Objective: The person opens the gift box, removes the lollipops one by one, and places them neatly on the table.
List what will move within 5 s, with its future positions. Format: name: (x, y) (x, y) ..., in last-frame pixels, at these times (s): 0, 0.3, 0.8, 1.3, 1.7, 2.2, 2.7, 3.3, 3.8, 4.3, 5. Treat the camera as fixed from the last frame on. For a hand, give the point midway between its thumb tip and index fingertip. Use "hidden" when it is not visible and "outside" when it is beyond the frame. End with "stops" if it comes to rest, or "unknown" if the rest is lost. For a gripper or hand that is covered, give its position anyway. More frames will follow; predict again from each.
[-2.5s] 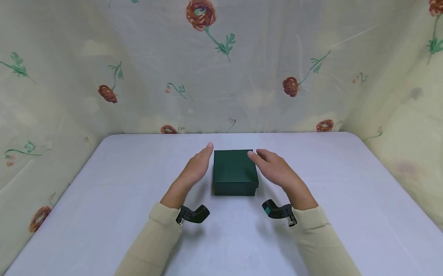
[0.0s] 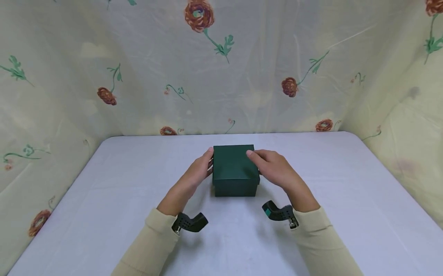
dark green box lid: (235, 163) (233, 161) (221, 153) (196, 147) (189, 149) (186, 154) (184, 155) (181, 155) (180, 153) (178, 154) (173, 155)
left hand: (219, 147) (217, 144) (204, 137) (180, 130) (177, 132) (173, 129) (173, 131) (170, 135) (166, 139) (166, 138) (159, 141)
right hand: (253, 152) (252, 148) (241, 138) (219, 131) (212, 132) (209, 136) (208, 138) (203, 144) (201, 145) stops

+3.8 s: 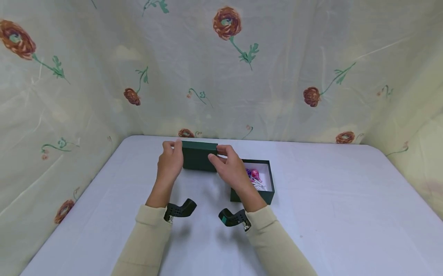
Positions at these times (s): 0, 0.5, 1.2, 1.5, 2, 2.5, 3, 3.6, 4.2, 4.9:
dark green box lid: (199, 156) (198, 156) (193, 157) (192, 157) (190, 161) (189, 165) stops
left hand: (185, 141) (185, 140) (179, 142) (174, 144) (170, 152) (169, 158) (170, 160) (167, 153) (187, 142) (226, 148)
right hand: (219, 150) (217, 150) (216, 151) (215, 152) (215, 159) (213, 164) (212, 167) (213, 163) (223, 149) (243, 155)

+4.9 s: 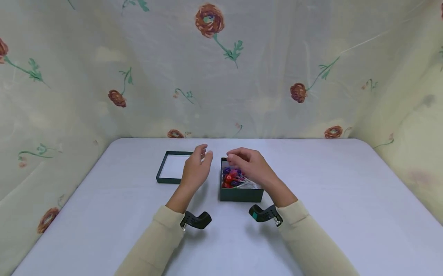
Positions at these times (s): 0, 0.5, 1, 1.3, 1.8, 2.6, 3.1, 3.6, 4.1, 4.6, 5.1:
red lollipop: (228, 179) (228, 179) (228, 179) (228, 179) (228, 178) (229, 178) (231, 174) (236, 164) (250, 159) (263, 157) (273, 159)
left hand: (215, 147) (224, 157) (227, 161) (227, 160) unknown
right hand: (232, 154) (237, 160) (235, 168) (234, 169) (233, 175) (234, 176) (234, 172) (240, 163) (252, 158) (265, 156) (275, 157)

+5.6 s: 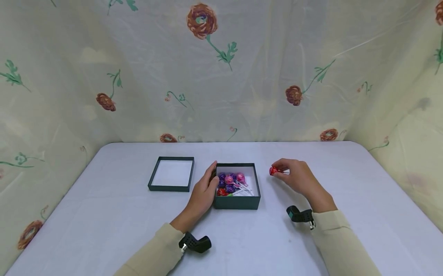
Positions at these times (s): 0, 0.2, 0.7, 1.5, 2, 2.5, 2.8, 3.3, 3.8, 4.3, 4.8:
right hand: (274, 169) (275, 172) (275, 174) (276, 172) (271, 168) (255, 168) (245, 171) (234, 178) (226, 183) (226, 187) (225, 188)

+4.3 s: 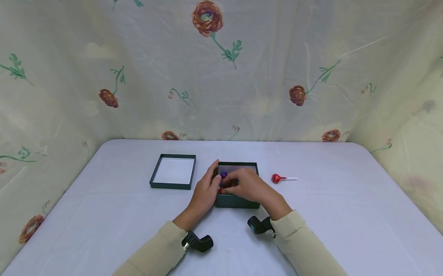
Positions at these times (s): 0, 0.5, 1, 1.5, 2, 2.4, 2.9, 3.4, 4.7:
red lollipop: (221, 190) (221, 191) (221, 191) (221, 191) (223, 189) (224, 183) (230, 173) (246, 168) (275, 175)
right hand: (228, 185) (227, 186) (227, 186) (227, 186) (227, 184) (228, 178) (234, 171) (250, 166) (277, 172)

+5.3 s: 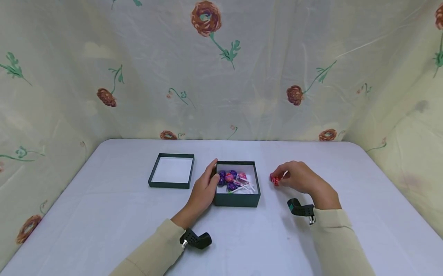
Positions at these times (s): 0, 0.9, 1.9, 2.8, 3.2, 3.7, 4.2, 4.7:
right hand: (276, 177) (275, 182) (275, 177) (267, 170) (257, 166) (240, 169) (232, 172) (233, 174)

